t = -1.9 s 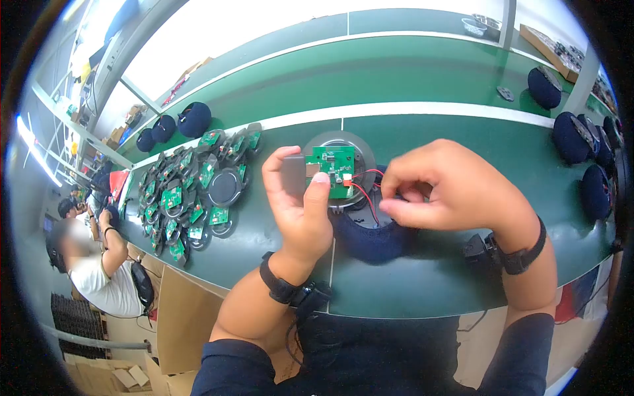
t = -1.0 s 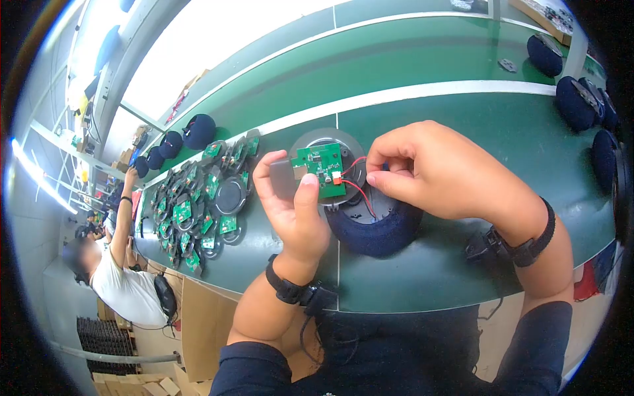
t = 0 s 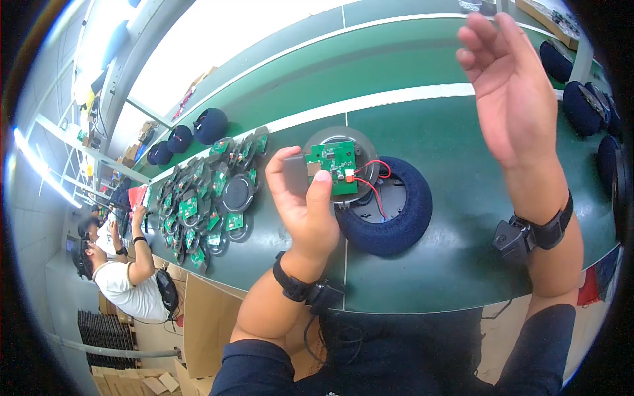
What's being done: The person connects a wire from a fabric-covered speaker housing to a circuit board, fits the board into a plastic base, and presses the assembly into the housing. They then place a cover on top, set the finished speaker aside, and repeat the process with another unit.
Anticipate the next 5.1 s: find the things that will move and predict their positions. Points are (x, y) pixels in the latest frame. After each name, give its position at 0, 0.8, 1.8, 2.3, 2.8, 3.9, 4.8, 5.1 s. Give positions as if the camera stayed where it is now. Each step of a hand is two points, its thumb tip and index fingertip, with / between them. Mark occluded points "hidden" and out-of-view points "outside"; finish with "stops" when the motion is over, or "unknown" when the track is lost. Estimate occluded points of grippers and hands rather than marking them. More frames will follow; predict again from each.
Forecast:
left hand: (322, 174)/(292, 146) (325, 174)/(294, 144) (323, 170)/(295, 142) (324, 172)/(296, 143) (325, 172)/(296, 143) (325, 171)/(297, 143) (325, 167)/(300, 134) (326, 166)/(303, 132)
right hand: (508, 24)/(488, 16) (379, 163)/(390, 157) (392, 119)/(387, 117) (449, 159)/(437, 142) (455, 176)/(444, 159) (450, 172)/(442, 158) (377, 129)/(364, 129) (374, 131)/(358, 164)

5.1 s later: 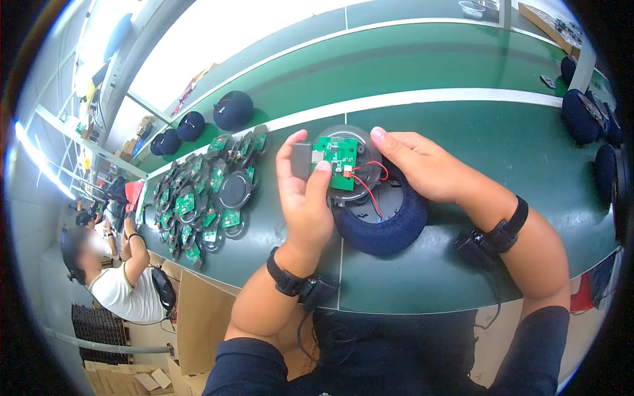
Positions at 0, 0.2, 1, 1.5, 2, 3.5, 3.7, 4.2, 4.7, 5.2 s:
round plastic base with green circuit board: (342, 163) (345, 163) (365, 177) (370, 165) (366, 194) hidden hidden hidden (426, 105) (446, 78)
navy fabric speaker housing: (380, 210) (380, 210) (380, 210) (380, 210) (380, 210) hidden hidden hidden (427, 136) (440, 103)
small dark grey disc cover: hidden hidden hidden hidden (355, 198) hidden (387, 218) (386, 215) (331, 77) (347, 74)
left hand: (326, 165)/(303, 130) (330, 167)/(305, 131) (357, 190)/(342, 155) (363, 201)/(370, 154) (299, 200)/(314, 143) (390, 184)/(380, 171) (394, 181)/(385, 171) (387, 199)/(380, 179) (335, 83)/(333, 80) (350, 83)/(349, 83)
right hand: (374, 132)/(356, 164) (375, 128)/(365, 168) (390, 169)/(378, 167) (399, 157)/(369, 153) (388, 231)/(365, 163) (386, 258)/(381, 169) (384, 250)/(384, 166) (378, 245)/(382, 179) (427, 141)/(446, 89) (442, 101)/(457, 65)

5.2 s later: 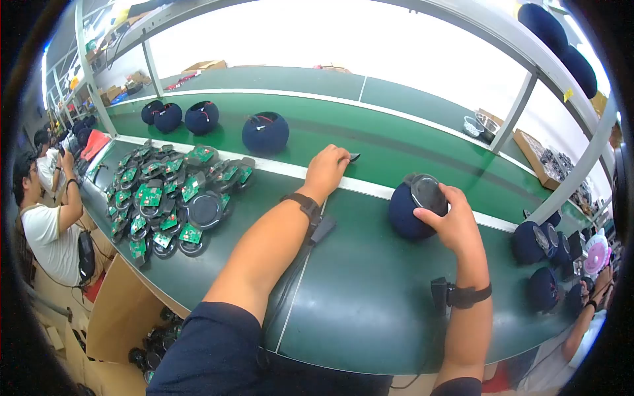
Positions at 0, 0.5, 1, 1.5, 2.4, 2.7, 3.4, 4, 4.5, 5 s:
round plastic base with green circuit board: (428, 194) (426, 185) (428, 150) (450, 153) stops
navy fabric speaker housing: (414, 211) (414, 201) (417, 162) (443, 167) stops
small dark grey disc cover: (353, 157) (363, 168) (370, 169) (367, 165) (405, 174) stops
navy fabric speaker housing: (266, 134) (266, 134) (266, 134) (266, 134) (302, 138) (344, 216) (308, 280) (304, 279) (313, 287) (313, 287)
round plastic base with green circuit board: (192, 240) (192, 240) (192, 240) (192, 240) (192, 240) (192, 240) (192, 240) (192, 240) (206, 254) (220, 263)
left hand: (347, 161)/(345, 159) (350, 171)/(346, 170) (355, 175)/(351, 172) (351, 167)/(346, 169) (319, 159)/(312, 132) (334, 243)/(339, 209) (260, 254)/(255, 237) (234, 251)/(225, 239) (217, 265)/(195, 255) (232, 265)/(212, 242)
right hand: (418, 213)/(442, 187) (417, 202)/(439, 181) (419, 158)/(434, 152) (405, 218)/(406, 212) (405, 218)/(399, 218) (396, 228)/(395, 210) (328, 272)/(348, 266) (326, 282)/(328, 268) (330, 293)/(327, 286) (330, 282)/(325, 273)

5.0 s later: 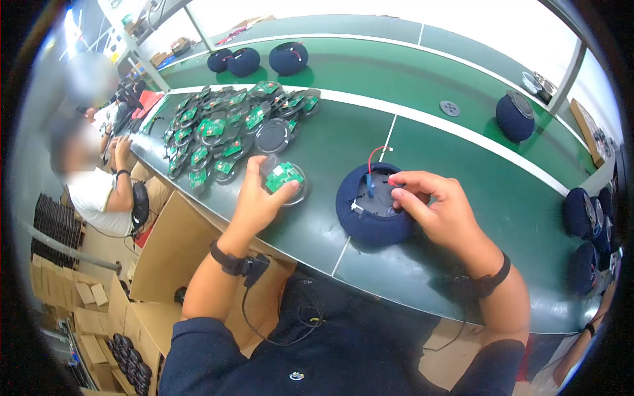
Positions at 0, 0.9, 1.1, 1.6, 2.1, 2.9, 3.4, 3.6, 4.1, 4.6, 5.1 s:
round plastic base with green circuit board: (284, 182) (353, 117) (361, 124) (376, 153) (385, 161) (386, 161) (390, 163) (393, 163) (388, 158) stops
left hand: (296, 183)/(278, 161) (337, 108)/(332, 95) (339, 112)/(330, 89) (369, 144)/(364, 118) (380, 152)/(374, 126) (377, 151)/(373, 123) (386, 154)/(377, 125) (389, 156)/(379, 127) (381, 148)/(375, 122) (371, 143)/(366, 118) (375, 146)/(365, 123)
right hand: (398, 194)/(393, 186) (393, 193)/(393, 181) (386, 197)/(385, 187) (394, 193)/(398, 183) (398, 192)/(405, 184) (401, 190)/(403, 181) (406, 190)/(404, 184) (406, 188)/(405, 184) (417, 172)/(414, 176) (459, 170)/(453, 168) (473, 187)/(469, 184)

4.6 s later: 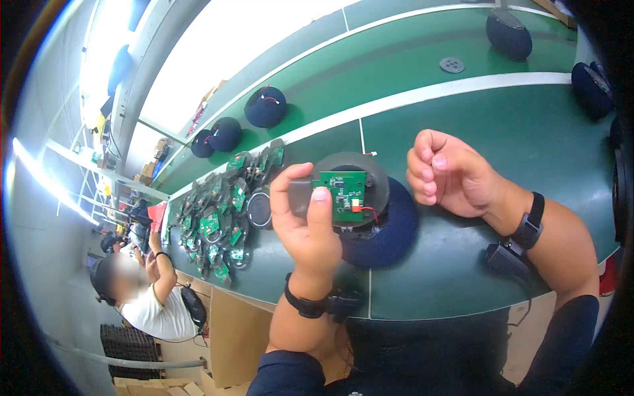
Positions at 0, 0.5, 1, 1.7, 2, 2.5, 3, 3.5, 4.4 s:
round plastic base with green circuit board: (345, 193) (341, 191) (339, 190) (337, 193) (340, 192) (342, 198) (356, 203) (343, 192) (350, 191)
left hand: (321, 189)/(302, 166) (325, 191)/(301, 173) (318, 188)/(299, 175) (319, 188)/(301, 178) (317, 186)/(301, 178) (326, 199)/(300, 184) (350, 216)/(319, 191) (322, 192)/(306, 177) (333, 181)/(321, 160)
right hand: (435, 157)/(428, 157) (456, 179)/(452, 172) unknown

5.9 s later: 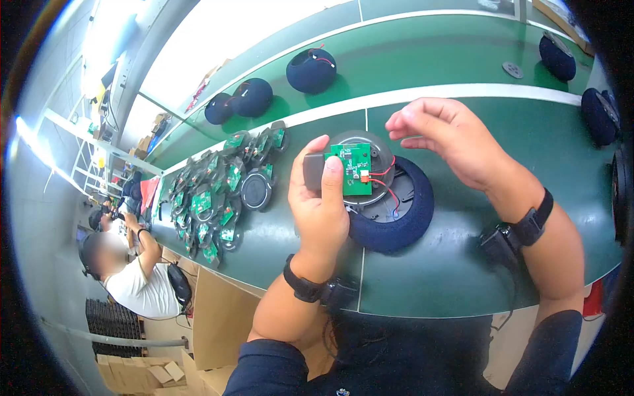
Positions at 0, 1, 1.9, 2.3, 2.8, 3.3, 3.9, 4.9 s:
right hand: (405, 114)/(394, 126) (468, 150)/(460, 143) (461, 140)/(455, 132) (455, 146)/(449, 138) (447, 146)/(442, 140) (445, 150)/(437, 143) unknown

